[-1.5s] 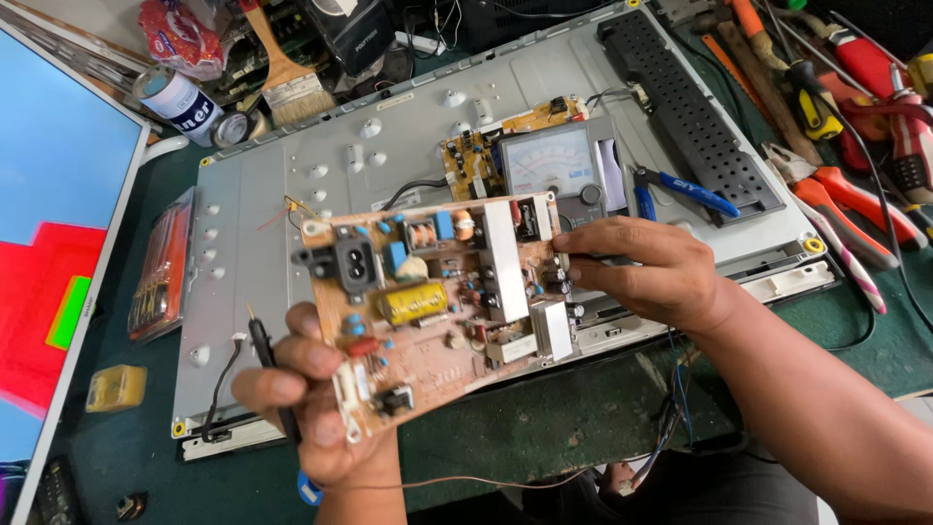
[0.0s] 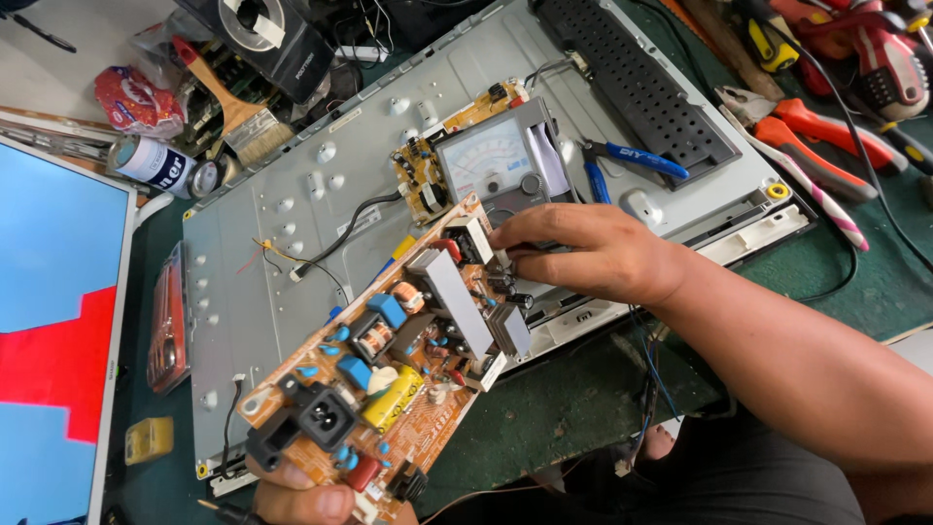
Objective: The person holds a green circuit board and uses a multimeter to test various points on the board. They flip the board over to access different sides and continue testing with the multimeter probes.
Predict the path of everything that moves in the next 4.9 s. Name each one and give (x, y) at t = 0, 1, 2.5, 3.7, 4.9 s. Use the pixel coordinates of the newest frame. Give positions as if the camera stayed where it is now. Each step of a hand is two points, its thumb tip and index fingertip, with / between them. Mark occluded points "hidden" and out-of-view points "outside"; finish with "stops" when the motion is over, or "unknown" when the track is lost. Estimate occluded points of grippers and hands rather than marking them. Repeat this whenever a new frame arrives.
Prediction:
green circuit board: (391, 365) (401, 365) (377, 322) (371, 305) (377, 307)
black multimeter probe: (238, 515) hidden (227, 437) (231, 365) (227, 377)
left hand: (341, 505)/(347, 508) (401, 504)/outside (266, 459)/(250, 454) (256, 390)/(244, 361) (268, 398)/(255, 381)
right hand: (531, 278)/(528, 273) (536, 273)/(522, 268) (550, 278)/(519, 267) (516, 259)/(510, 249) (515, 252)/(513, 254)

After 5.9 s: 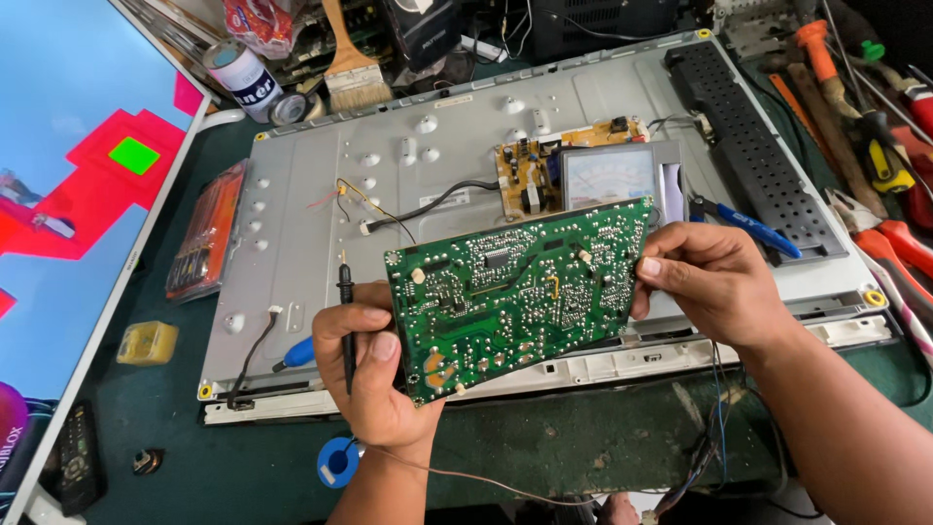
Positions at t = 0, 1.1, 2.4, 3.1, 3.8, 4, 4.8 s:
green circuit board: (518, 296) (526, 301) (532, 306) (515, 255) (581, 425) (582, 442) (567, 442)
black multimeter probe: (347, 324) (349, 332) (351, 343) (350, 297) (461, 469) (456, 503) hidden
left hand: (390, 352)/(380, 333) (397, 362)/(386, 342) (398, 369)/(393, 355) (400, 323)/(392, 315) (483, 454)/(488, 443) (483, 478)/(479, 459) outside
right hand: (648, 277)/(643, 278) (649, 276)/(644, 280) (652, 279)/(648, 283) (660, 255)/(661, 257) (702, 440)/(697, 424) (847, 488)/(831, 480) outside

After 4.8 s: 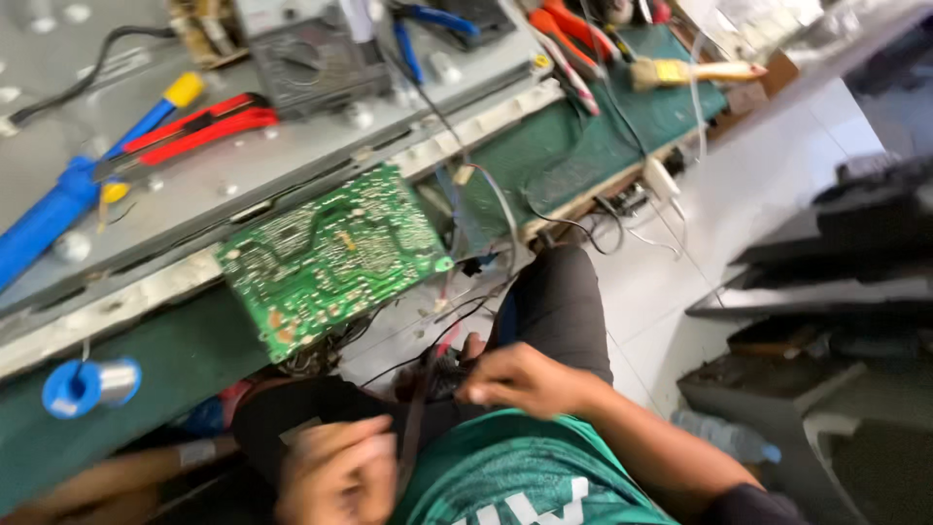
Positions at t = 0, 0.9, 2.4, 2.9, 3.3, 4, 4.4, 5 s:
green circuit board: (335, 260) (335, 260) (337, 253) (343, 250) (342, 245) (351, 238) (351, 238) (349, 249)
black multimeter probe: hidden (450, 435) (225, 333) (231, 334) (232, 331) hidden hidden hidden
red multimeter probe: (433, 365) (465, 394) (421, 286) (408, 282) (431, 272) (463, 378) (500, 340) (500, 259)
left hand: (384, 446)/(383, 441) (485, 485)/(480, 448) (327, 324)/(229, 295) (332, 322)/(237, 300) (329, 320)/(241, 298) (417, 432)/(408, 367) (382, 396)/(355, 348) (245, 297)/(229, 265)
right hand: (477, 399)/(472, 402) (473, 424)/(448, 407) (395, 295)/(398, 290) (386, 288)/(386, 283) (407, 276)/(407, 277) (454, 422)/(440, 369) (468, 353)/(466, 350) (462, 266)/(463, 248)

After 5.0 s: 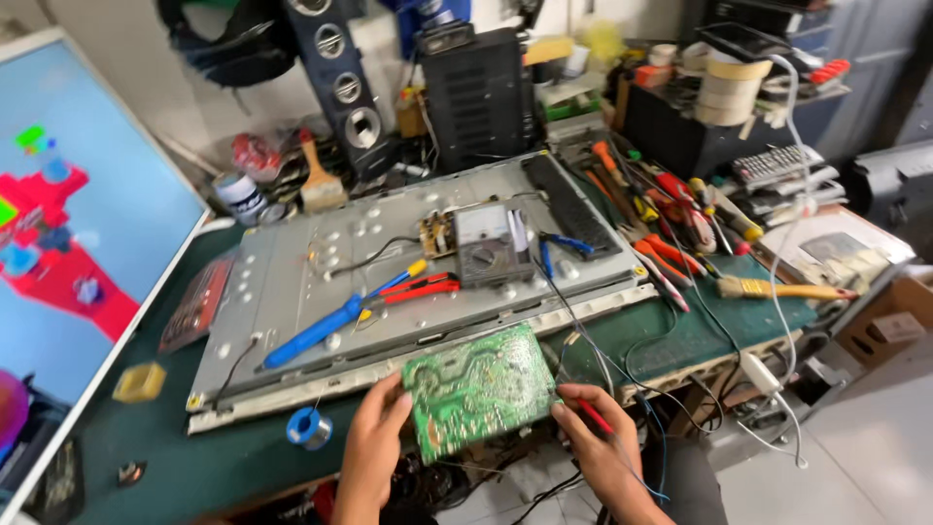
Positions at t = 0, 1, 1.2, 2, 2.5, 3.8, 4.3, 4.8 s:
green circuit board: (478, 389) (435, 364) (444, 345) (451, 378) (445, 371) (463, 383) (460, 384) (460, 370)
red multimeter probe: (592, 416) (576, 428) (578, 445) (594, 440) (589, 433) (593, 444) (594, 457) (597, 453)
left hand: (406, 405)/(400, 385) (377, 435)/(394, 387) (384, 423)/(406, 375) (455, 418)/(403, 351) (438, 400)/(399, 343) (400, 426)/(424, 384) (392, 433)/(422, 397) (392, 416)/(413, 373)
right hand: (560, 415)/(562, 402) (539, 433)/(535, 406) (537, 450)/(536, 416) (552, 453)/(548, 428) (549, 447)/(542, 422) (557, 458)/(548, 429) (556, 476)/(548, 451) (561, 471)/(557, 438)

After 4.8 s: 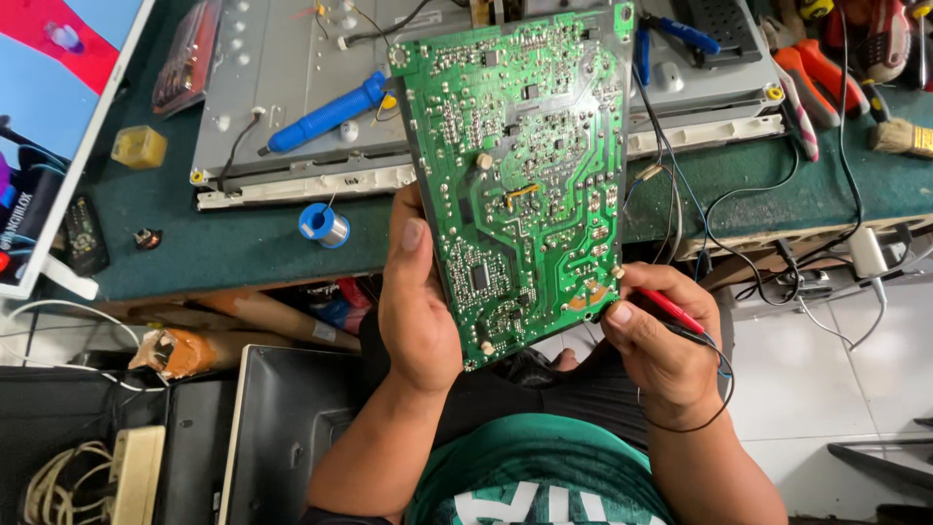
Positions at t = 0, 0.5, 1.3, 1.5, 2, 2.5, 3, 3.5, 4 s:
green circuit board: (518, 182) (526, 194) (525, 187) (529, 180) (537, 167) (550, 163) (537, 184) (508, 204) (505, 175)
black multimeter probe: hidden hidden hidden (695, 330) (711, 327) (710, 320) (669, 296) (635, 276) (606, 259)
red multimeter probe: (666, 308) (663, 306) (674, 311) (682, 308) (692, 303) (695, 298) (689, 298) (628, 280) (610, 251)
left hand: (427, 230)/(461, 174) (424, 240)/(467, 196) (435, 229)/(476, 172) (437, 215)/(479, 170) (447, 201)/(490, 162) (470, 189)/(513, 154) (465, 213)/(484, 186) (455, 212)/(454, 196) (459, 188)/(451, 166)
right hand: (615, 319)/(619, 283) (615, 318)/(615, 285) (617, 322)/(621, 286) (624, 319)/(626, 281) (637, 308)/(643, 269) (646, 306)/(652, 268) (636, 295)/(634, 267) (580, 287)/(583, 260) (568, 256)/(577, 227)

